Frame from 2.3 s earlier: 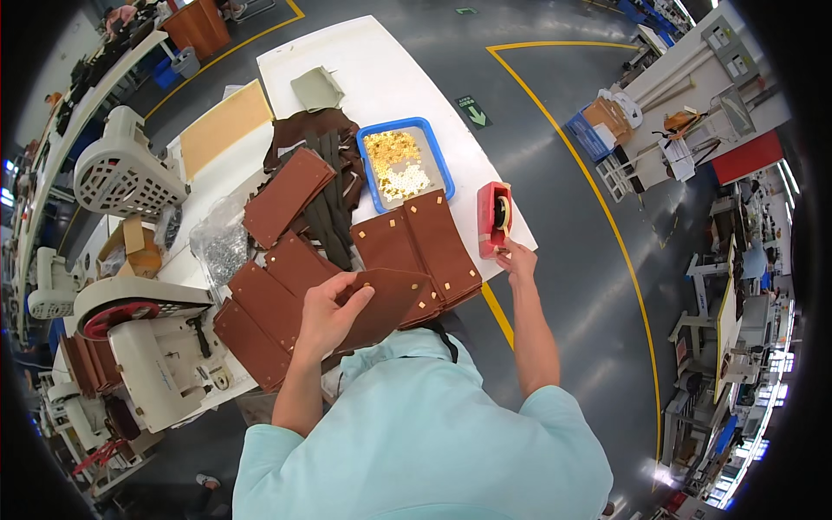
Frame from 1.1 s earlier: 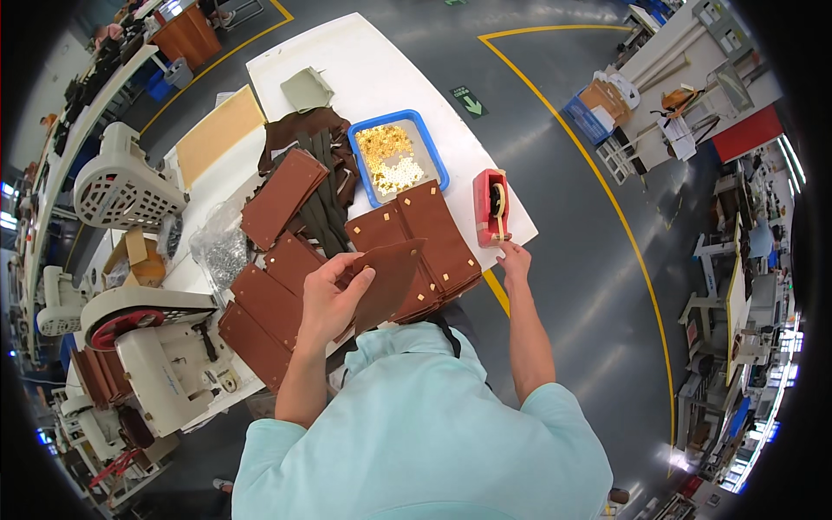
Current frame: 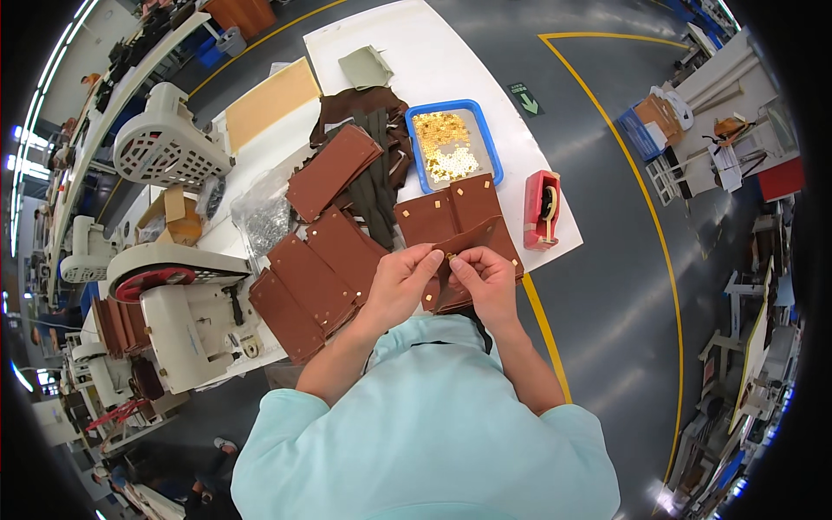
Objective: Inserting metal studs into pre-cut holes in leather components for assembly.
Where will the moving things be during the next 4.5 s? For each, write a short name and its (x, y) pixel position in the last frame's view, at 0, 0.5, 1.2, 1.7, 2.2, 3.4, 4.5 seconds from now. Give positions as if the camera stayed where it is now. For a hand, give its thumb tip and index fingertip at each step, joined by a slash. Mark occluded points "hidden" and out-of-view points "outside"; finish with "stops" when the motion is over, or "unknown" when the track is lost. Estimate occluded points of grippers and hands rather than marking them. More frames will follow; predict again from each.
brown leather panel with studs: (455, 255) (452, 255) (455, 255) (455, 234) (498, 235) (519, 244) (510, 242)
left hand: (436, 254)/(445, 261) (437, 255)/(444, 261) (432, 250)/(443, 257) (421, 230)/(432, 227) (468, 238)/(459, 217) (485, 231)/(481, 201) (494, 236)/(499, 226)
right hand: (455, 261)/(453, 264) (452, 258)/(451, 261) (452, 259)/(461, 273) (548, 241)/(552, 241) (539, 237)/(540, 238) (547, 247)/(543, 248) (503, 233)/(502, 240)

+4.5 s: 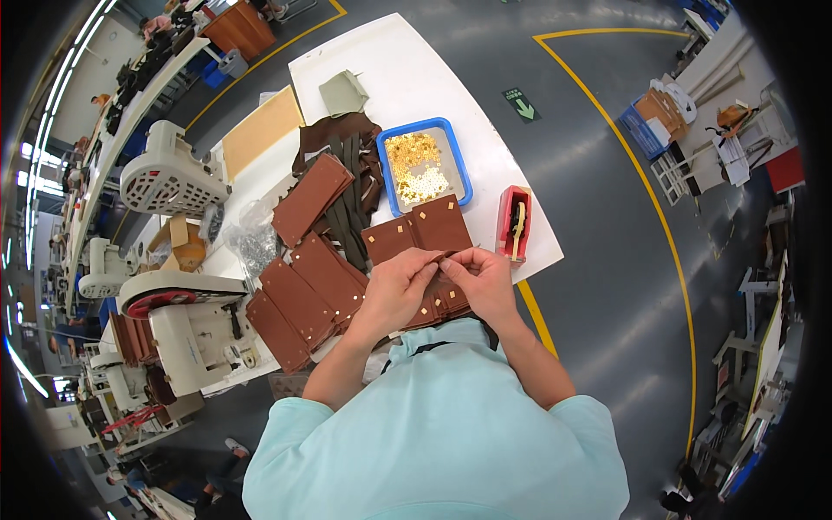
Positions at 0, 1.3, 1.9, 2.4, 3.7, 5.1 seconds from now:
brown leather panel with studs: (439, 273) (440, 250) (444, 254) (441, 253) (429, 242) (429, 242)
left hand: (431, 265)/(440, 254) (421, 288)/(411, 270) (427, 290)/(421, 273) (425, 293)/(419, 275) (437, 301)/(436, 289) (305, 261)/(298, 258)
right hand: (445, 261)/(447, 267) (467, 240)/(462, 233) (476, 246)/(482, 229) (474, 255)/(484, 236) (498, 243)/(507, 230) (525, 254)/(527, 252)

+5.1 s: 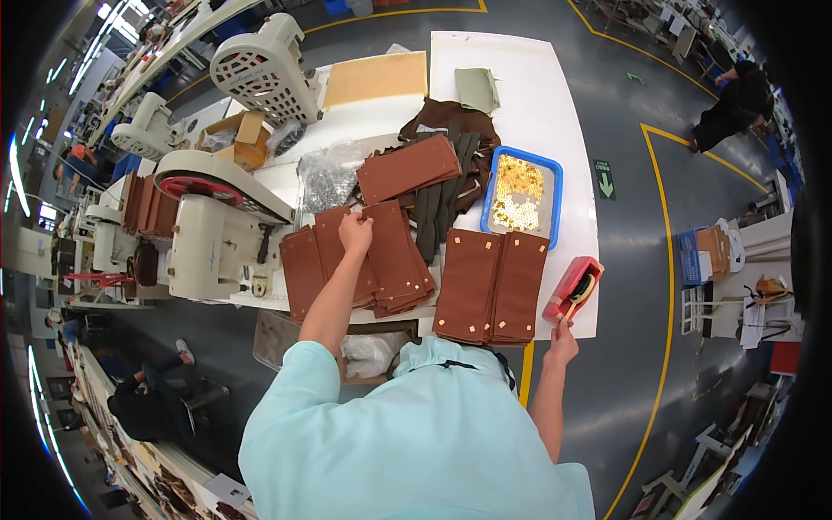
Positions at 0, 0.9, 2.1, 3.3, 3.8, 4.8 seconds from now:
brown leather panel with studs: (393, 250) (513, 273) (549, 304) (545, 308) (551, 299) (532, 321)
left hand: (369, 220)/(363, 214) (482, 233)/(482, 226) (529, 299)/(528, 300) (519, 284)/(521, 294) (530, 297)/(532, 296) (525, 285)/(524, 293)
right hand: (564, 320)/(564, 318) (556, 329)/(557, 331) (535, 303)/(535, 303) (531, 303)/(536, 297) (529, 304)/(533, 303) (532, 312)/(538, 313)

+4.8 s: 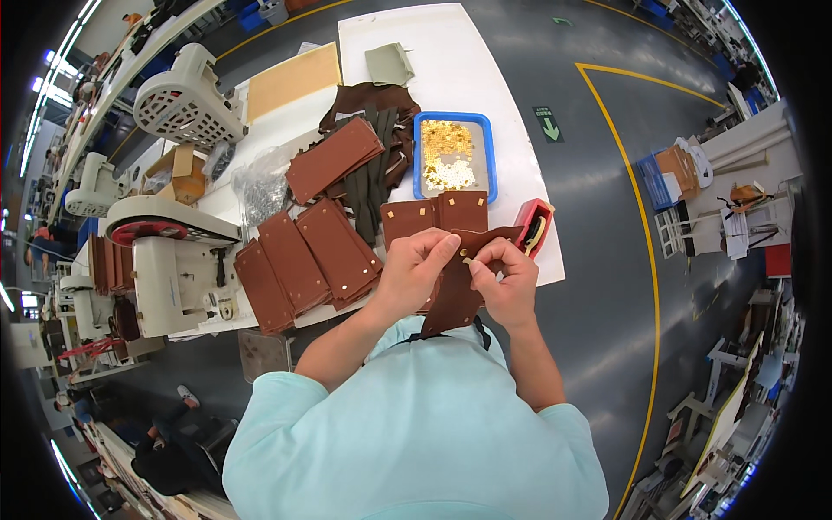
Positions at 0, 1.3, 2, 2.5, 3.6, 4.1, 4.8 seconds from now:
left hand: (452, 241)/(457, 250) (455, 244)/(462, 253) (452, 241)/(458, 253) (431, 232)/(448, 242) (426, 255)/(426, 254) (434, 254)/(434, 253) (448, 241)/(454, 252)
right hand: (470, 266)/(477, 265) (472, 255)/(472, 258) (468, 254)/(470, 257) (514, 235)/(529, 223) (521, 261)/(520, 262) (515, 270)/(512, 271) (500, 263)/(497, 263)

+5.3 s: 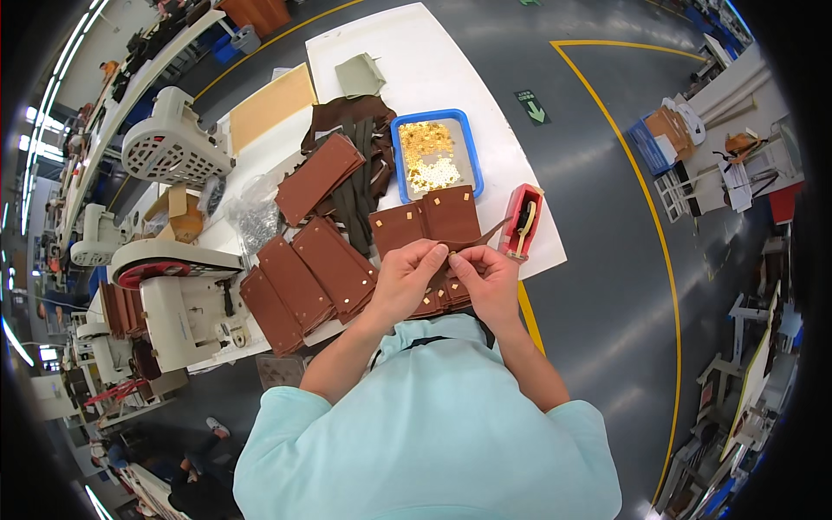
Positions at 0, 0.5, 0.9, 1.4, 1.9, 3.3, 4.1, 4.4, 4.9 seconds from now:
brown leather panel with studs: (451, 260) (449, 264) (451, 260) (438, 299) (442, 277) (445, 262) (467, 239) stops
left hand: (442, 249)/(449, 260) (437, 252)/(445, 258) (391, 234)/(410, 237) (444, 285)/(444, 270) (429, 270)/(428, 260) (428, 254)/(424, 246) (435, 236)/(444, 232) (440, 243)/(446, 238) (445, 247)/(451, 240)
right hand: (454, 258)/(453, 260) (452, 257)/(455, 262) (505, 247)/(510, 229) (489, 261)/(476, 262) (517, 248)/(517, 250) (512, 261)/(510, 263) (462, 257)/(459, 259) (454, 256)/(451, 258) (453, 254)/(449, 258)

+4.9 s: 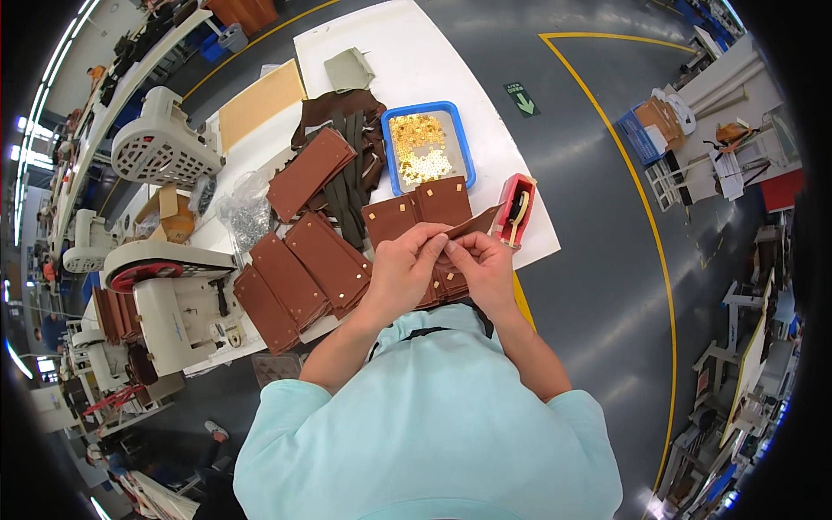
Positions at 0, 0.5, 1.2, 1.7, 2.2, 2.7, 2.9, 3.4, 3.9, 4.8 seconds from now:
brown leather panel with studs: (462, 234) (463, 231) (459, 246) (454, 237) (447, 239) (449, 246) (447, 248) (455, 241) (452, 245) (509, 211)
left hand: (442, 237)/(447, 230) (435, 228)/(444, 223) (435, 230)/(433, 225) (424, 237)/(433, 211) (423, 225)/(422, 189) (427, 223)/(435, 219) (443, 232)/(449, 231) (448, 244)/(454, 234) (440, 245)/(448, 235) (431, 260)/(437, 257)
right hand: (450, 244)/(446, 248) (450, 240)/(457, 265) (510, 238)/(511, 240) (507, 246)/(503, 250) (505, 251)/(504, 254) (504, 238)/(501, 240) (461, 245)/(459, 246) (460, 243)/(456, 245) (460, 244)/(461, 252) (519, 229)/(516, 219)

